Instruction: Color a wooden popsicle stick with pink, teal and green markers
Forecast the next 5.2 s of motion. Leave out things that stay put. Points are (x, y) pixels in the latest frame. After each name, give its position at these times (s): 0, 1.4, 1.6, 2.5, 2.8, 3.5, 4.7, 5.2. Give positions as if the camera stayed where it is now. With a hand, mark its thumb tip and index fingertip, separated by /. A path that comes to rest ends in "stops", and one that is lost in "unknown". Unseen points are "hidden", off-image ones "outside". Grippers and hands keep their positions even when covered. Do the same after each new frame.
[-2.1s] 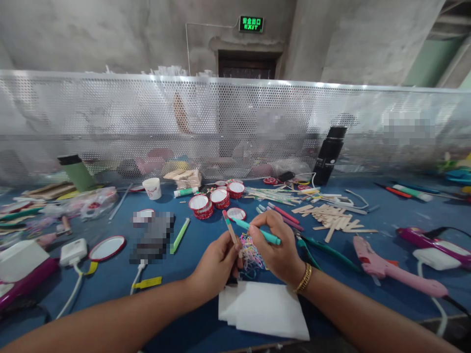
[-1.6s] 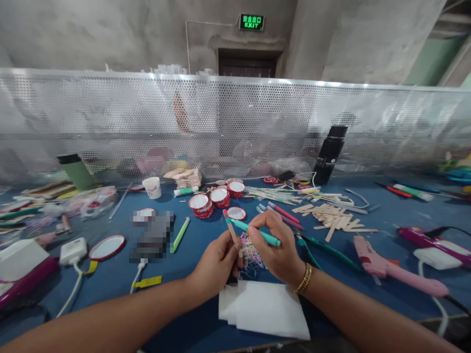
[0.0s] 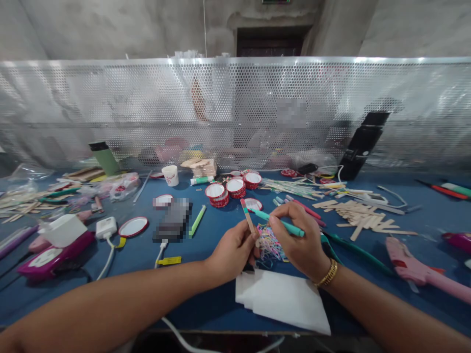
left hand: (262, 231)/(258, 239) (258, 222)/(256, 237) (259, 223)/(256, 238) stops
right hand: (273, 217)/(275, 224) (269, 221)/(267, 217) (269, 221)/(269, 219) stops

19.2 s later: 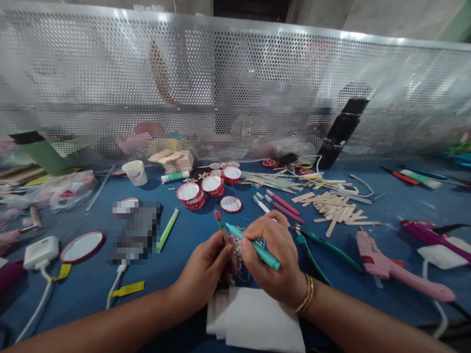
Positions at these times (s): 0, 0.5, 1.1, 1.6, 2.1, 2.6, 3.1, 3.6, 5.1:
wooden popsicle stick with pink and teal tip: (224, 231) (224, 232) (224, 232) (223, 231) (223, 230) (213, 217) (238, 237) (260, 230) (223, 216)
teal marker: (253, 246) (255, 245) (253, 251) (253, 251) (253, 250) (272, 235) (279, 231) (282, 225) (265, 226)
left hand: (238, 243)/(236, 255) (238, 243)/(236, 254) (237, 243)/(234, 257) (237, 243)/(234, 256) (237, 242)/(235, 254) (230, 229)/(227, 241) (252, 249)/(249, 261) (269, 253)/(269, 271) (240, 225)/(234, 235)
right hand: (247, 240)/(249, 246) (247, 239)/(250, 246) (246, 242)/(249, 248) (245, 243)/(248, 249) (245, 242)/(248, 249) (264, 229)/(266, 236) (269, 221)/(273, 231) (275, 218)/(269, 216) (258, 221)/(258, 223)

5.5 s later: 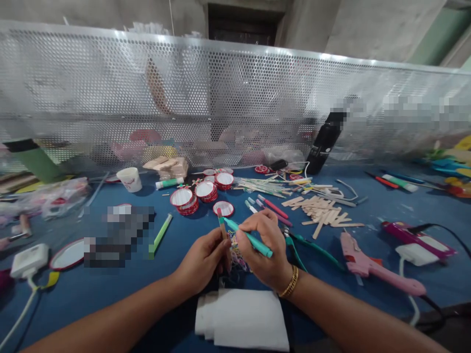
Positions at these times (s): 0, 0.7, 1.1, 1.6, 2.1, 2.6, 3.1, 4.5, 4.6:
wooden popsicle stick with pink and teal tip: (223, 228) (223, 228) (222, 228) (219, 230) (211, 222) (214, 225) (210, 232) (213, 235) (213, 235)
teal marker: (248, 237) (246, 239) (247, 237) (223, 219) (232, 204) (240, 228) (244, 232) (236, 246) (239, 244)
left hand: (233, 237)/(229, 251) (233, 237)/(231, 250) (233, 235)/(230, 248) (227, 238)/(231, 243) (223, 228)/(223, 239) (227, 232)/(224, 243) (222, 236)/(218, 249) (226, 242)/(219, 260) (226, 241)/(220, 259)
right hand: (241, 231)/(243, 235) (240, 233)/(241, 237) (240, 231)/(240, 236) (214, 213)/(217, 223) (225, 197)/(225, 203) (236, 222)/(236, 225) (239, 229)/(239, 228) (229, 239)/(232, 244) (231, 238)/(234, 244)

